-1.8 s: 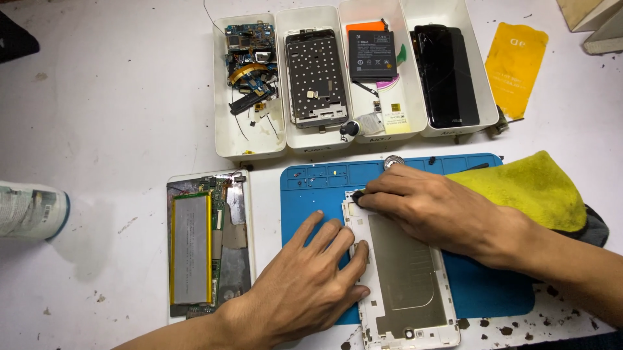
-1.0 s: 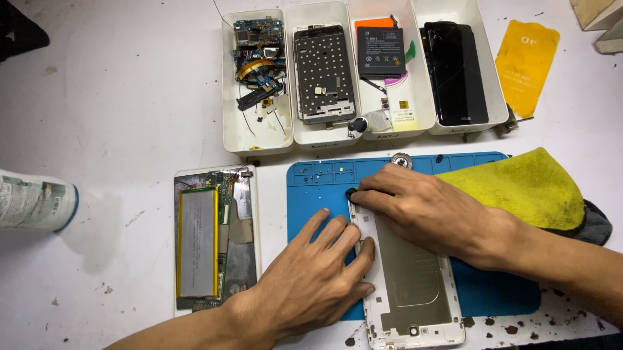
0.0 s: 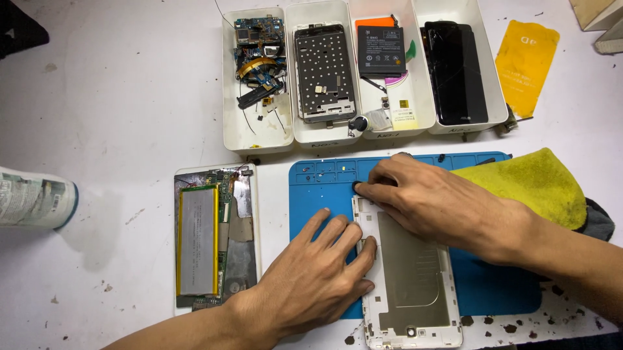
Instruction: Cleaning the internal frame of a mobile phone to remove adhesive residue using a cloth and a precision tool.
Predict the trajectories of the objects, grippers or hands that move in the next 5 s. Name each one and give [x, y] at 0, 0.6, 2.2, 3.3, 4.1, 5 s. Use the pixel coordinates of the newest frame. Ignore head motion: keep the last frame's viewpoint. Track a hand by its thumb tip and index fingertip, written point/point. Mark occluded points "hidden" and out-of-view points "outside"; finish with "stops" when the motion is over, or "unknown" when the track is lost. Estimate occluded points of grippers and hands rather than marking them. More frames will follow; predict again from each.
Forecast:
yellow and grey microfiber cloth: [526, 192] [530, 195] [609, 242] [497, 262] [494, 261] [492, 262]
right hand: [379, 203]/[355, 187] [396, 174]/[356, 146] outside [375, 199]/[357, 181] [382, 195]/[365, 179] [375, 202]/[356, 185]

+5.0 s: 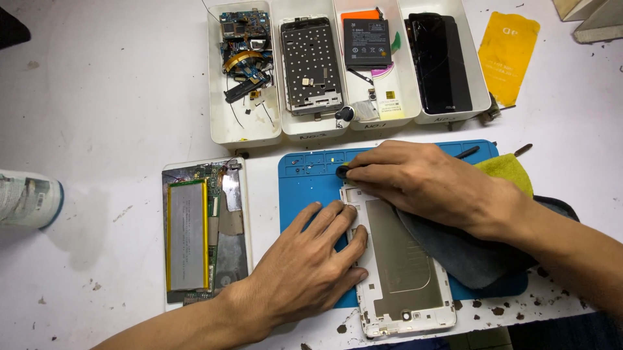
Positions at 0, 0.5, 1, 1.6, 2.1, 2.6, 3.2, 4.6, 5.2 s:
yellow and grey microfiber cloth: [475, 245] [475, 247] [476, 246] [477, 247] [479, 246] [482, 249] [477, 248] [476, 249] [536, 235]
right hand: [362, 191]/[343, 175] [359, 193]/[340, 178] [363, 190]/[346, 175] [367, 186]/[346, 178] [378, 184]/[358, 178] [370, 187]/[351, 179] [370, 186]/[349, 178] [378, 190]/[358, 183] [473, 194]/[445, 157]

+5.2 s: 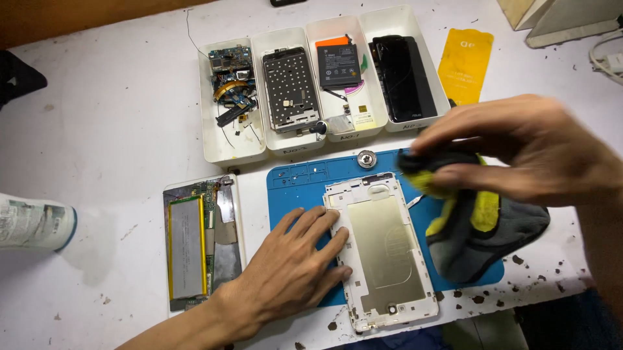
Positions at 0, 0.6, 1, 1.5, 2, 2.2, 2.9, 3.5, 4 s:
yellow and grey microfiber cloth: [477, 219] [515, 255] [537, 276] [491, 259] [479, 256] [479, 253] [463, 255] [450, 253] [449, 249]
thin metal spatula pry tool: [417, 200] [417, 200] [417, 200] [417, 200] [417, 200] [471, 180] [419, 195] [389, 186] [380, 178]
left hand: [349, 268]/[344, 232] [288, 235]/[290, 203] [347, 252]/[342, 208] [347, 242]/[343, 211] [359, 254]/[365, 247] [352, 253]/[358, 241] [338, 211]/[341, 200] [339, 192]/[337, 183] [334, 233]/[328, 191]

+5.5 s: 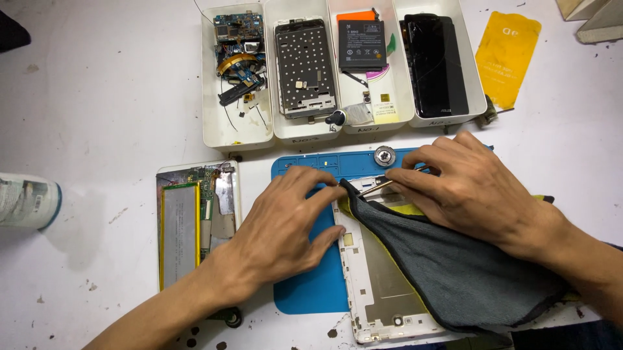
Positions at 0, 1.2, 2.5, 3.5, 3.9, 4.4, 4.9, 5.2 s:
yellow and grey microfiber cloth: [465, 261] [462, 261] [462, 261] [477, 264] [486, 273] [490, 275] [508, 252] [512, 275]
thin metal spatula pry tool: [401, 179] [429, 176] [425, 178] [467, 174] [488, 185] [493, 183] [567, 143] [551, 173]
left hand: [342, 229]/[342, 192] [341, 230]/[342, 192] [340, 231]/[339, 187] [372, 216]/[377, 194] [375, 203]/[383, 198] [381, 196]/[390, 192] [296, 213]/[298, 190] [435, 195]/[435, 173]
right hand: [397, 188]/[388, 173] [394, 186]/[373, 183] [394, 191]/[377, 187] [428, 169]/[406, 172] [416, 181]/[408, 183] [397, 201]/[415, 177] [462, 155]/[477, 139] [445, 168]/[460, 153]

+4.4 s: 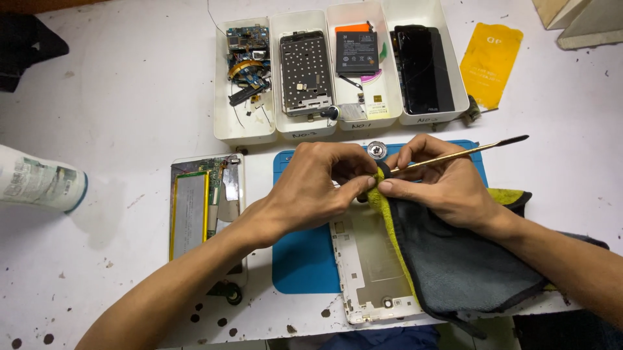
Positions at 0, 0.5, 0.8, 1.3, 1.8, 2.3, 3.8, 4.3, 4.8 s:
yellow and grey microfiber cloth: [467, 251] [487, 233] [486, 250] [492, 249] [483, 252] [477, 250] [464, 255] [449, 254] [437, 244]
thin metal spatula pry tool: [456, 156] [506, 115] [492, 133] [508, 129] [493, 151] [488, 156] [443, 172] [414, 152] [398, 151]
left hand: [368, 179]/[377, 175] [292, 187]/[294, 167] [410, 170]/[410, 151] [411, 162]/[413, 150] [395, 170]/[392, 158] [393, 172]/[389, 161] [350, 191]/[356, 193] [328, 217]/[322, 175] [334, 224]/[326, 181]
right hand: [387, 189]/[403, 167] [443, 145]/[456, 131] [428, 157]/[442, 143] [467, 126]/[442, 137] [495, 113]/[424, 124] [489, 114]/[413, 134] [368, 201]/[366, 177] [347, 180]/[345, 182] [346, 182]/[345, 177]

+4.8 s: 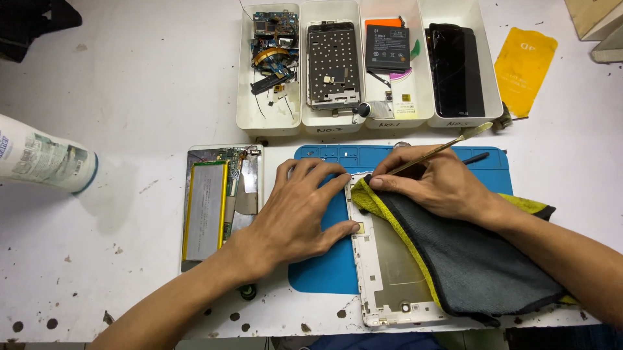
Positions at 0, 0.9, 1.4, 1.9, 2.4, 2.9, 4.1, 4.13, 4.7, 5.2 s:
thin metal spatula pry tool: [430, 154] [433, 144] [435, 156] [434, 149] [445, 149] [477, 145] [434, 195] [434, 195] [436, 198] [432, 209]
right hand: [372, 181]/[370, 177] [379, 165]/[372, 168] [380, 179]/[373, 180] [382, 176]/[374, 178] [395, 161]/[387, 172] [420, 165]/[412, 156] [390, 197]/[379, 186] [389, 198]/[379, 185] [394, 197]/[381, 190] [389, 207]/[378, 196]

